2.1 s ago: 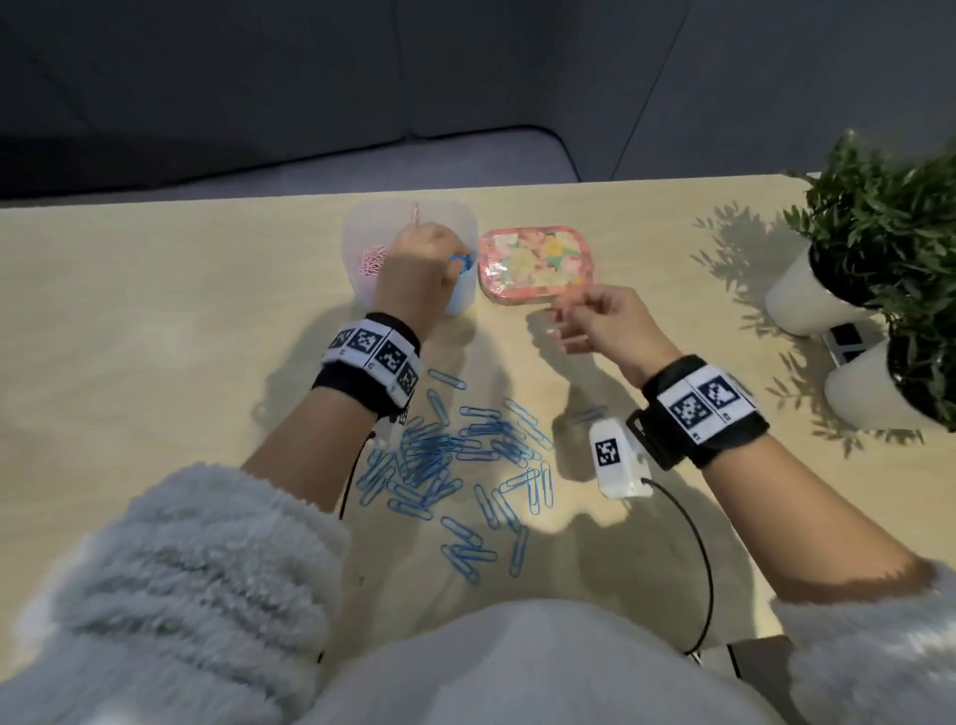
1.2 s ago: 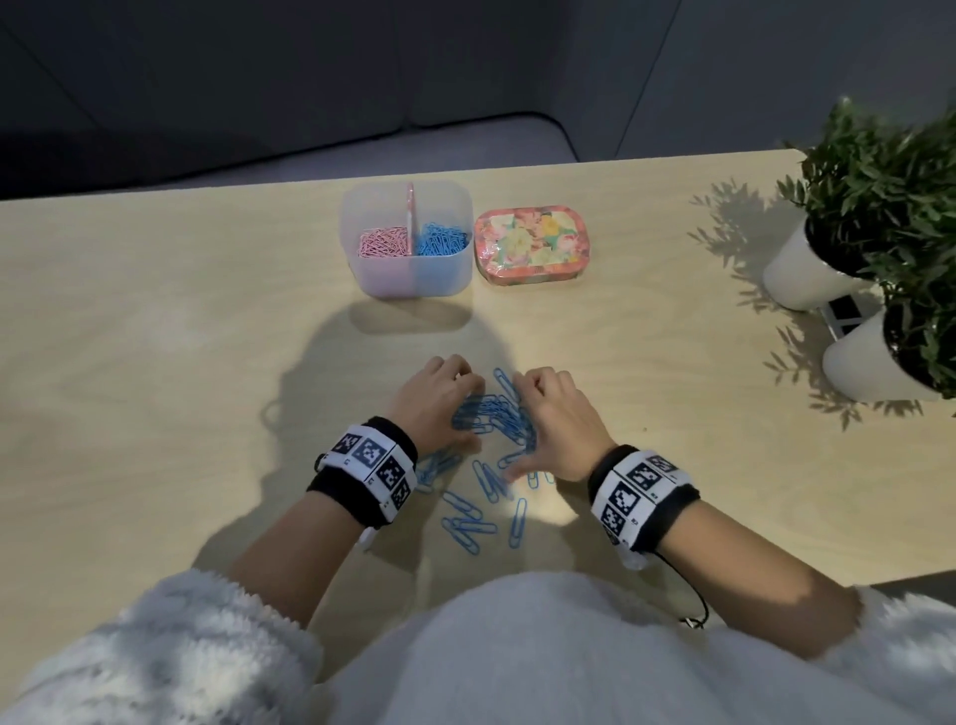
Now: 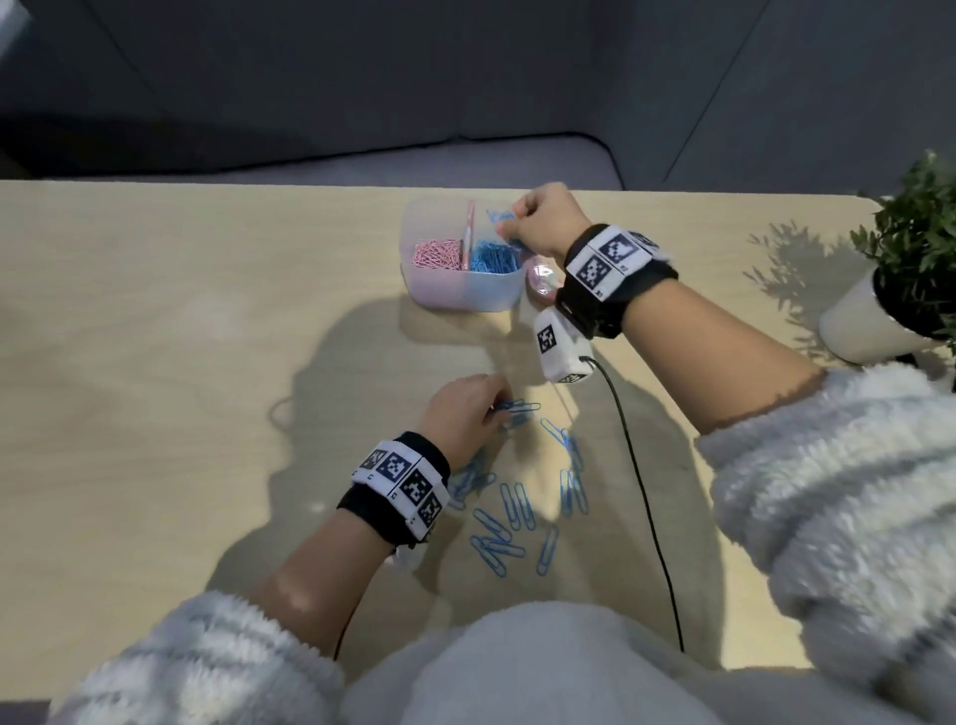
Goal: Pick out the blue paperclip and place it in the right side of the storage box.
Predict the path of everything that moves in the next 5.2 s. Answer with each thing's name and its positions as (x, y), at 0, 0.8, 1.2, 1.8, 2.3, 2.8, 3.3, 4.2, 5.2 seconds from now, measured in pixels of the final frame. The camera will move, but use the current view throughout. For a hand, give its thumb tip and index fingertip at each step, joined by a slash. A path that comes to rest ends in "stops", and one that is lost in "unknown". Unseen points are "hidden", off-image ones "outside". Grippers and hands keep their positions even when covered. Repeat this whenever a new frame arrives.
pile of blue paperclips: (515, 493) (515, 493) (515, 493) (474, 469) (478, 460) (471, 453) (491, 482) (491, 482) (477, 482)
bunch of blue paperclips: hidden hidden hidden hidden hidden (482, 452) (518, 332) hidden hidden
bunch of blue paperclips: hidden hidden hidden hidden hidden (459, 459) (451, 445) (501, 247) hidden
left hand: (506, 409)/(503, 400) (504, 252)/(509, 234) (486, 382)/(471, 366) (439, 515)/(420, 421) (460, 502)/(439, 438) (462, 468)/(462, 445) (446, 450)/(448, 436) (491, 249)/(489, 235) (442, 502)/(439, 448)
right hand: (496, 230)/(512, 230) (601, 360)/(588, 362) (577, 529)/(584, 438) (532, 570)/(536, 470) (489, 489)/(523, 437) (494, 452)/(485, 445) (517, 343)/(520, 343) (546, 263)/(525, 259) (483, 510)/(483, 440)

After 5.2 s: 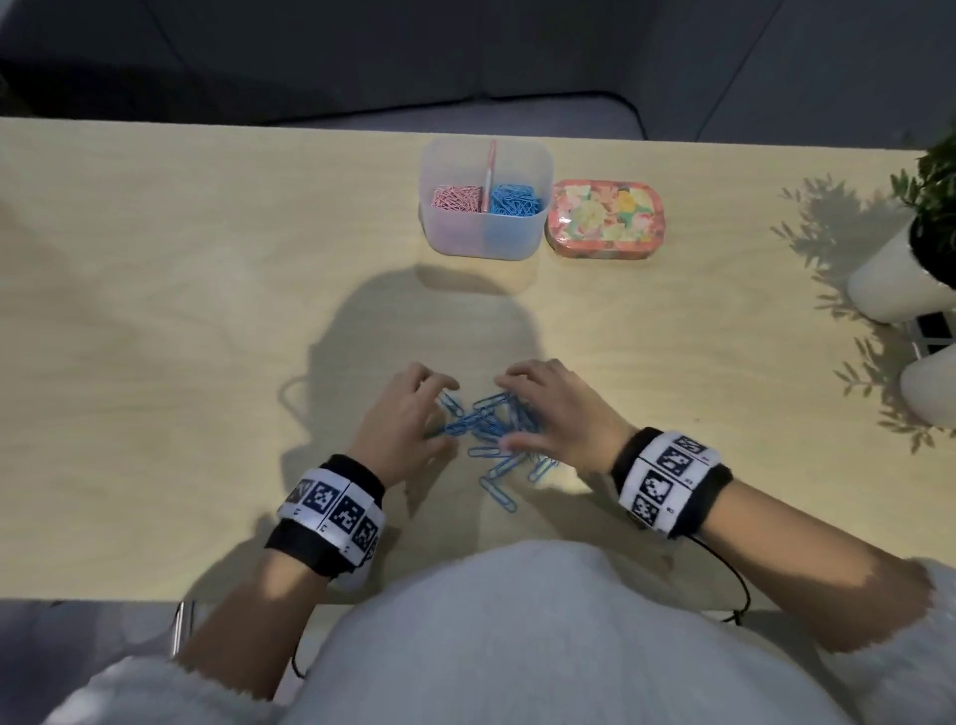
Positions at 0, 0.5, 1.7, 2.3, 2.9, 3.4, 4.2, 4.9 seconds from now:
pile of blue paperclips: (490, 425) (482, 413) (538, 427) (538, 427) (538, 427) hidden hidden hidden
bunch of blue paperclips: hidden (461, 417) (515, 178) hidden hidden hidden hidden hidden
bunch of blue paperclips: hidden (494, 410) (554, 318) (514, 163) hidden hidden hidden hidden
bunch of blue paperclips: hidden hidden hidden hidden hidden (489, 397) (504, 344) (509, 373)
bunch of blue paperclips: hidden hidden (550, 418) (550, 418) (550, 418) (516, 415) (591, 410) (574, 414)
left hand: (455, 441)/(454, 390) (459, 429)/(461, 412) (521, 190)/(506, 179) (458, 352)/(453, 346) (474, 451)/(465, 435) (480, 404)/(480, 392) (523, 355)/(511, 353) (508, 374)/(501, 364)
right hand: (495, 448)/(497, 384) (483, 435)/(483, 382) (551, 326)/(548, 324) (516, 179)/(531, 191) (550, 420)/(580, 404) (539, 411)/(525, 406) (546, 432)/(572, 423) (562, 418)/(559, 415)

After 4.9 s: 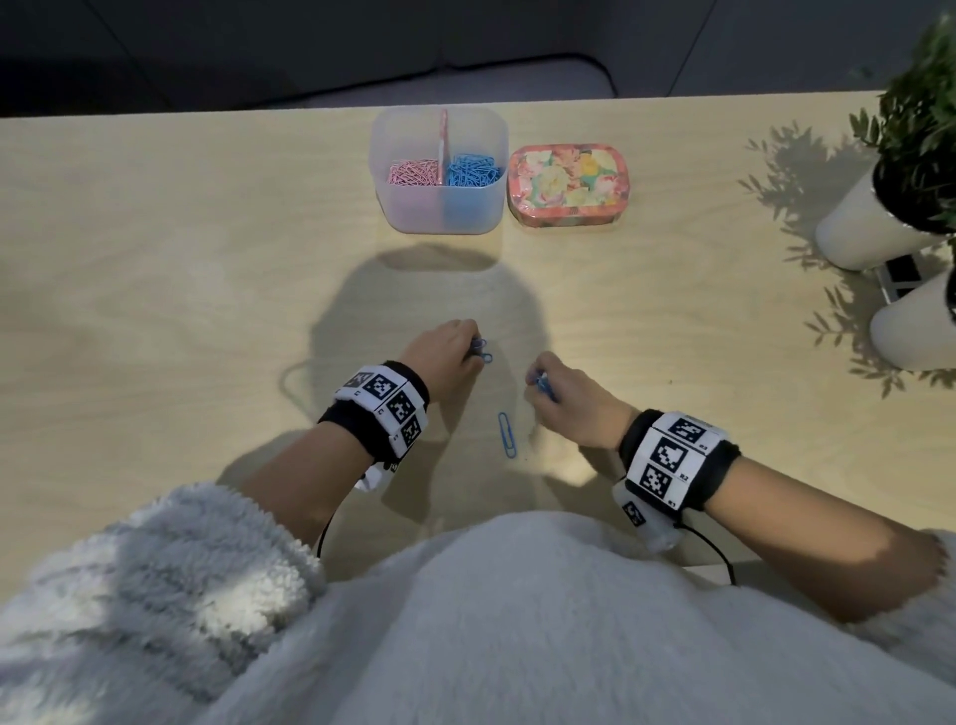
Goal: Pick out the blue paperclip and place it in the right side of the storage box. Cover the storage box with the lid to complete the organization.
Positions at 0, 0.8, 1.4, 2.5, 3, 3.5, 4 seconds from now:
floral pink lid: (568, 184) (568, 184) (568, 184) (622, 105) (470, 178) stops
translucent divided storage box: (441, 170) (441, 170) (441, 170) (456, 197) (467, 234) (471, 242) (472, 242)
bunch of blue paperclips: (480, 350) (483, 156) hidden hidden hidden hidden hidden
bunch of blue paperclips: (545, 386) (556, 322) (480, 113) hidden hidden hidden hidden
left hand: (478, 351)/(471, 341) (480, 148)/(465, 149) (375, 158)/(383, 168) (393, 190)/(405, 211) (407, 167)/(413, 179) (403, 154)/(417, 152) (398, 160)/(415, 156)
right hand: (534, 391)/(531, 388) (546, 339)/(548, 335) (472, 107)/(469, 132) (672, 100)/(698, 51) (487, 143)/(523, 133) (494, 144)/(521, 146) (525, 139)/(503, 167)

